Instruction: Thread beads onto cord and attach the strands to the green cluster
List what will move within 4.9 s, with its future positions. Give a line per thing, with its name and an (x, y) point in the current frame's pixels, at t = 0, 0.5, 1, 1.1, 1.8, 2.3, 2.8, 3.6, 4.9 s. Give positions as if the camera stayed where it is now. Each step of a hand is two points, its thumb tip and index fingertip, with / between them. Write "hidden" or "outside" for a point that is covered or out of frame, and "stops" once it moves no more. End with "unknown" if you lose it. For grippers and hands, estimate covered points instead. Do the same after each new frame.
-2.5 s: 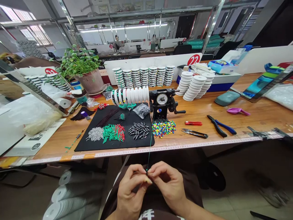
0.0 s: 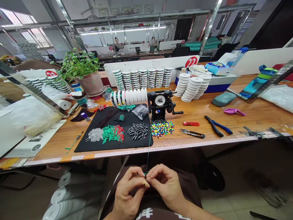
blue and black pliers: (217, 126) (217, 126) (217, 126) (214, 123) (155, 180) (153, 183) (152, 182) (153, 186) (185, 151)
green beaded cord strand: (146, 174) (145, 175) (147, 167) (147, 171) (138, 179) (141, 182) (141, 181) (143, 183) (142, 181)
clear-handled needle tool: hidden hidden (141, 179) (141, 182) (136, 187) (138, 190) (138, 189) (142, 191) (140, 194)
left hand: (146, 183)/(149, 189) (146, 183)/(148, 189) (143, 174)/(143, 172) (141, 171)/(143, 172) (133, 172)/(134, 167) (137, 173)/(137, 172) (137, 174)/(138, 173) (140, 175)/(140, 175) (137, 179)/(138, 182)
right hand: (147, 178)/(151, 180) (147, 177)/(150, 181) (197, 130)/(198, 126) (208, 124)/(214, 122) (154, 187)/(163, 191) (150, 188)/(160, 194) (149, 189)/(158, 196) (152, 193)/(160, 197) (183, 152)/(188, 160)

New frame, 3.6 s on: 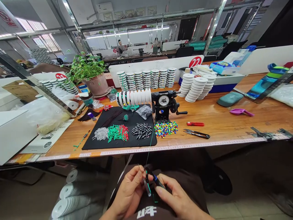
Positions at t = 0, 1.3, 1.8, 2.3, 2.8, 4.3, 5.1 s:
blue and black pliers: (157, 182) (189, 149) (227, 123) (232, 128) (232, 128) (232, 128) (225, 122)
green beaded cord strand: (147, 180) (146, 177) (147, 190) (149, 179) (154, 177) (160, 183) (152, 181)
clear-handled needle tool: (147, 187) (145, 190) (137, 200) (144, 196) (151, 192) (147, 192) (145, 187)
left hand: (145, 172)/(144, 172) (142, 175)/(143, 179) (135, 194)/(140, 200) (146, 188)/(150, 191) (144, 189)/(153, 189) (146, 186)/(147, 195) (146, 187)/(150, 188)
right hand: (157, 189)/(164, 194) (187, 151)/(192, 159) (223, 125)/(231, 129) (149, 185)/(145, 181) (154, 178)/(155, 180) (155, 185)/(154, 189) (224, 124)/(228, 128)

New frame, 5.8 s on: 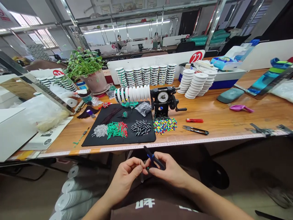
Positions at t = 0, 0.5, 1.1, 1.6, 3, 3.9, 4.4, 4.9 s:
blue and black pliers: (155, 159) (155, 160) (154, 164) (155, 162) (164, 179) (162, 179) (183, 149) (216, 115)
green beaded cord strand: (148, 169) (149, 167) (148, 171) (148, 173) (147, 177) (152, 165) (152, 162) (151, 159)
clear-handled needle tool: (142, 177) hidden hidden hidden (139, 179) hidden hidden (149, 172)
left hand: (145, 165)/(145, 171) (143, 168)/(148, 169) (145, 168)/(147, 173) (144, 167)/(144, 171) (142, 167)/(142, 172) (146, 176)/(150, 182) unknown
right hand: (149, 170)/(148, 167) (147, 171)/(148, 166) (149, 175)/(155, 174) (148, 174)/(152, 172) (162, 187)/(164, 192) (159, 180)/(169, 187) (186, 151)/(188, 160) (211, 115)/(216, 115)

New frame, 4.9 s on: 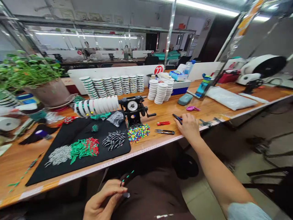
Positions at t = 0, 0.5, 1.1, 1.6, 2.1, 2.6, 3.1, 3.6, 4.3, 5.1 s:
black thread snips: (165, 132) (161, 136) (126, 192) (132, 181) (164, 128) (162, 130) (159, 135) stops
red lighter: (163, 123) (163, 123) (163, 123) (163, 123) (163, 123) (161, 129) (132, 186) (131, 188) (131, 188) (165, 122)
green beaded cord strand: (128, 177) (125, 185) (122, 191) (125, 190) (127, 194) (132, 199) (133, 210) (133, 210) (133, 210) (130, 196)
clear-handled needle tool: (126, 195) (123, 201) (126, 202) (128, 202) (124, 200) (130, 205) (133, 212) (132, 211) (133, 212) (129, 202)
left hand: (121, 193)/(125, 192) (116, 195)/(121, 198) (120, 197)/(123, 201) (122, 192)/(125, 196) (116, 187)/(118, 190) (120, 192)/(120, 191) (124, 191)/(124, 195) (125, 192)/(126, 195) (126, 190)/(127, 194) (122, 189)/(123, 193)
right hand: (176, 119)/(179, 119) (161, 136)/(158, 135) (130, 187)/(136, 204) (137, 176)/(145, 190) (163, 124)/(163, 124) (158, 131)/(157, 131) (131, 174)/(133, 193) (130, 178)/(133, 192) (131, 177)/(133, 192) (161, 120)/(163, 122)

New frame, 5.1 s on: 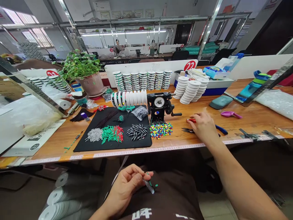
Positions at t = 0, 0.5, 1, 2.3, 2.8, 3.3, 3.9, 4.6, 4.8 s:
green beaded cord strand: (151, 182) (150, 167) (154, 157) (151, 172) (150, 174) (155, 174) stops
clear-handled needle tool: (149, 186) (141, 188) hidden hidden hidden hidden hidden hidden hidden
left hand: (143, 173)/(143, 177) (147, 174)/(147, 167) (121, 119)/(122, 121) (146, 172)/(148, 175) (146, 174)/(149, 177) (147, 173)/(150, 176) (148, 174)/(149, 176) (148, 171)/(149, 175) (146, 173)/(150, 174)
right hand: (187, 118)/(188, 120) (151, 168)/(149, 170) (157, 160)/(155, 159) (156, 174)/(153, 178) (156, 175)/(152, 176) (156, 174)/(154, 176) (157, 174)/(153, 175) (160, 173)/(157, 175) (158, 176)/(154, 173)

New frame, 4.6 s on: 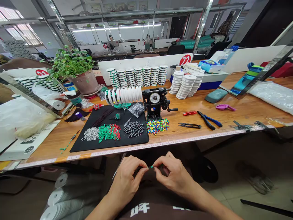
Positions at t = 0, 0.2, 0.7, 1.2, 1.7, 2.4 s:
green beaded cord strand: (152, 167) (152, 168) (153, 168) (146, 170) (146, 170) (147, 173)
left hand: (145, 167)/(146, 171) (144, 169)/(147, 170) (142, 170)/(145, 171) (146, 171)/(151, 170) (144, 171)/(149, 171) (141, 174)/(145, 174)
right hand: (158, 168)/(154, 171) (156, 171)/(151, 169) (154, 170)/(151, 169) (152, 170)/(154, 177) (152, 169)/(154, 177) (149, 170)/(151, 178)

